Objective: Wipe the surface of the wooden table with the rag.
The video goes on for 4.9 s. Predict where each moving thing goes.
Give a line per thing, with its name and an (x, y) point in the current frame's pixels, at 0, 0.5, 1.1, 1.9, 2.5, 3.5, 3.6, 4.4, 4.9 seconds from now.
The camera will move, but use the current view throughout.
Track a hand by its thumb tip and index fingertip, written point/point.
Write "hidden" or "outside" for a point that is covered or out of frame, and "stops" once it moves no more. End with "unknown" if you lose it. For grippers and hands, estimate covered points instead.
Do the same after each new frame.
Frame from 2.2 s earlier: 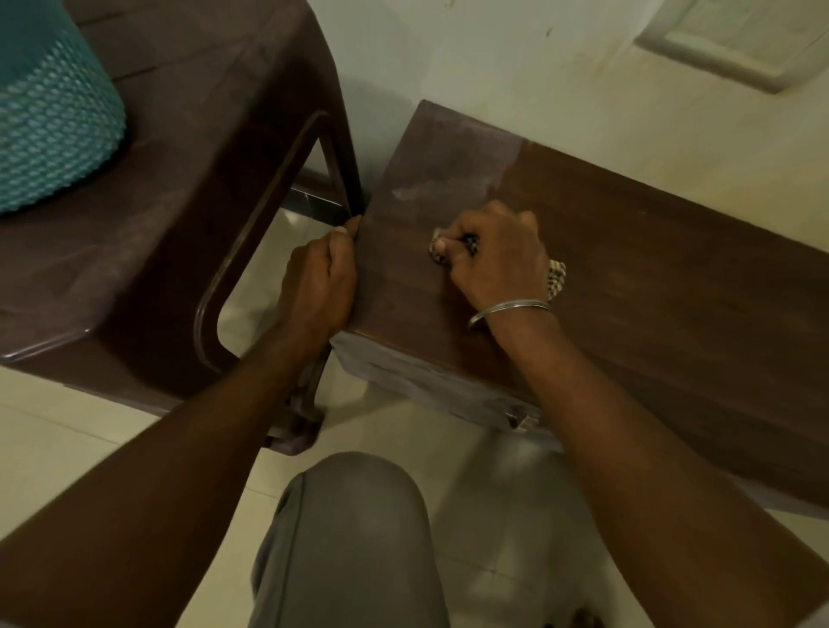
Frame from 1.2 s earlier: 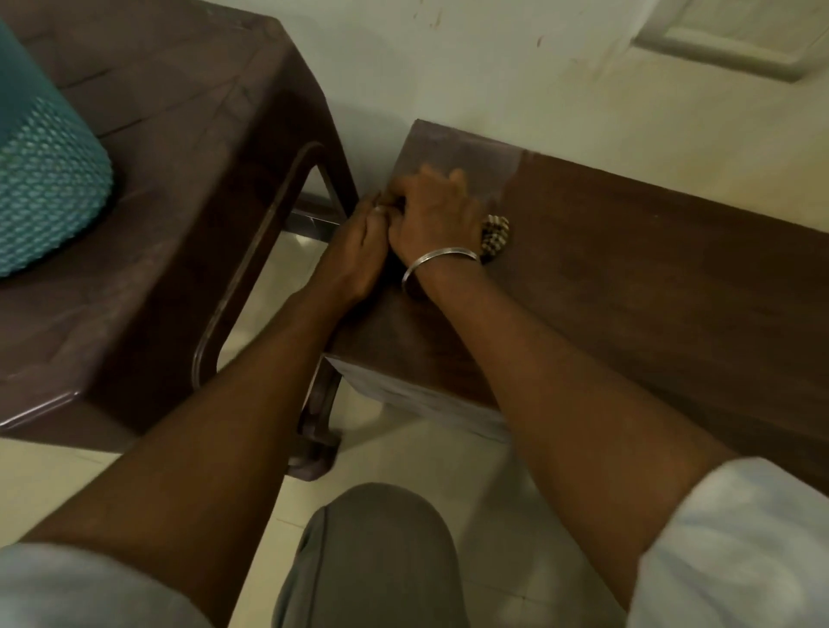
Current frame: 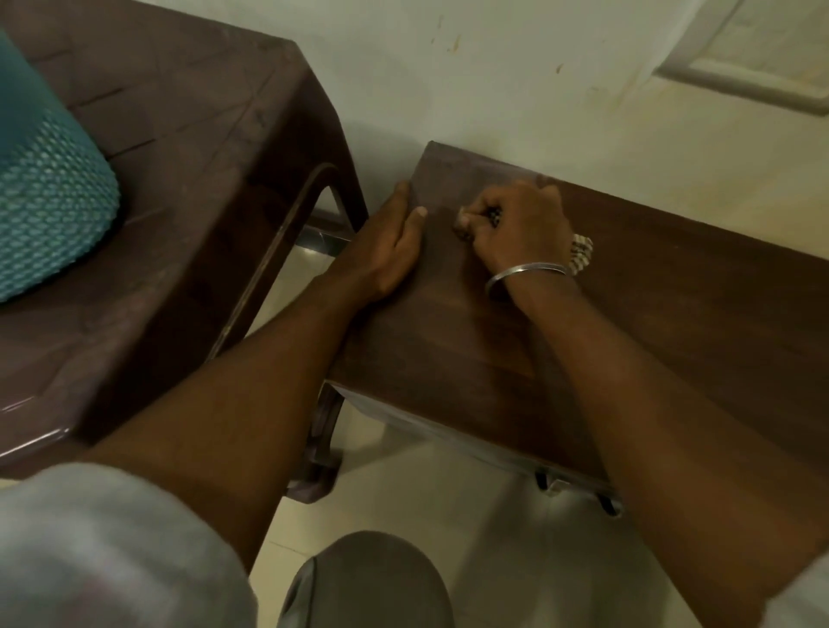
checkered rag: (523, 238) (567, 226) (521, 192) (487, 164) (736, 258) outside outside (669, 498) (475, 393)
left hand: (422, 208)/(406, 185) (457, 188)/(417, 161) (430, 180)/(430, 151) (422, 162)/(427, 150) (630, 235)/(614, 197) outside/(795, 373) outside/(787, 400) (539, 417)/(545, 352) (386, 327)/(386, 287)
right hand: (466, 209)/(473, 212) (509, 202)/(509, 205) (470, 164)/(473, 170) (430, 138)/(433, 146) (691, 215)/(684, 220) outside outside (599, 446)/(607, 445) (405, 368)/(394, 360)

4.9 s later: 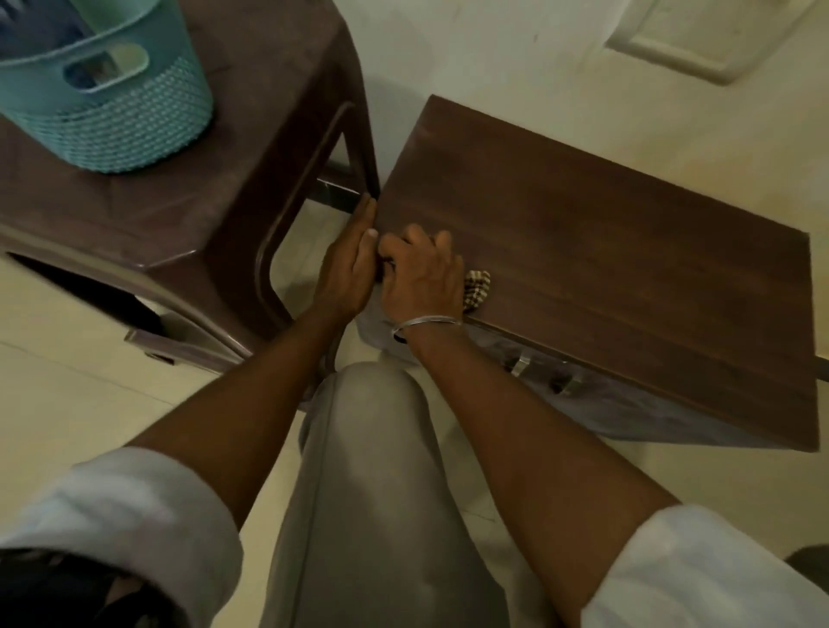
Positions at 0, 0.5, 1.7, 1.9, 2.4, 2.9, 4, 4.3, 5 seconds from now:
checkered rag: (440, 277) (405, 262) (563, 364) (543, 368) (513, 371) (502, 363) stops
left hand: (375, 228)/(374, 205) (335, 215)/(350, 218) (505, 296)/(506, 249) (512, 289)/(508, 243) (510, 286)/(502, 244) stops
right hand: (389, 259)/(381, 254) (351, 251)/(344, 236) (529, 343)/(534, 336) (528, 350)/(531, 350) (494, 355)/(518, 356) (485, 364)/(501, 366) (502, 359)/(510, 358) (491, 369)/(503, 366) (493, 360)/(507, 360)

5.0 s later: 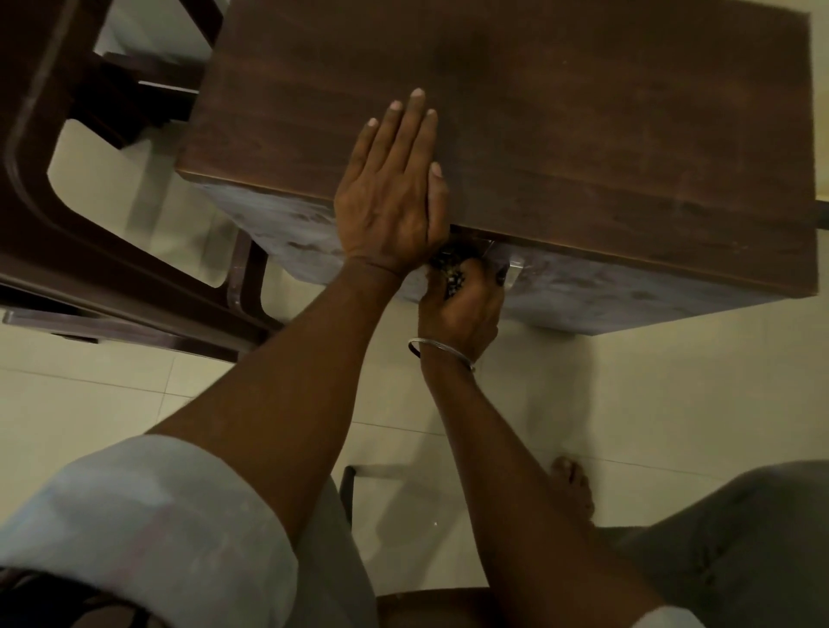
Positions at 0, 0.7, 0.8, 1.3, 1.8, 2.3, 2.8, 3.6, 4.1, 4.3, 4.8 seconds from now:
checkered rag: (455, 273) (451, 271) (455, 271) (467, 294) (517, 291) (509, 294) (507, 296) (512, 293) (509, 291) (509, 289) (519, 299)
left hand: (431, 158)/(416, 105) (430, 160)/(421, 133) (429, 161)/(420, 132) (432, 158)/(422, 132) (467, 167)/(453, 136) (465, 167)/(453, 138) (464, 168)/(452, 139) (461, 172)/(450, 137) (462, 173)/(451, 135) (460, 172)/(451, 135) (464, 174)/(456, 145)
right hand: (437, 269)/(456, 267) (438, 272)/(454, 268) (443, 264)/(456, 259) (446, 288)/(467, 289) (502, 274)/(513, 281) (491, 287)/(498, 288) (498, 290)/(508, 287) (490, 283)/(496, 283) (492, 287)/(495, 282) (495, 285)/(499, 278) (496, 291)/(511, 293)

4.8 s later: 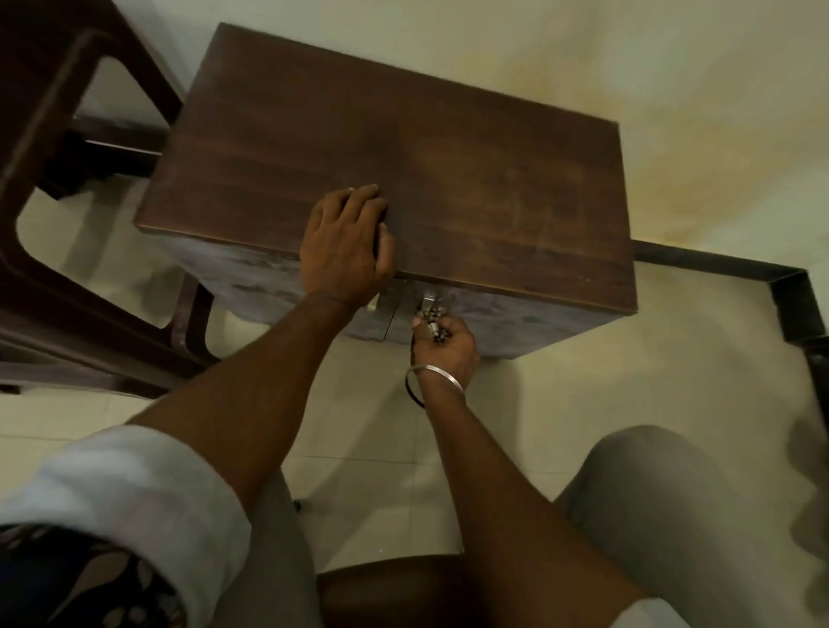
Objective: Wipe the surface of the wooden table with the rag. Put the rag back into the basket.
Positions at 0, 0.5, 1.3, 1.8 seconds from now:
checkered rag: (435, 325) (485, 319) (120, 5) hidden
left hand: (381, 228)/(376, 206) (387, 279)/(383, 241) outside unknown
right hand: (416, 319)/(429, 320) (500, 297)/(513, 270) outside unknown

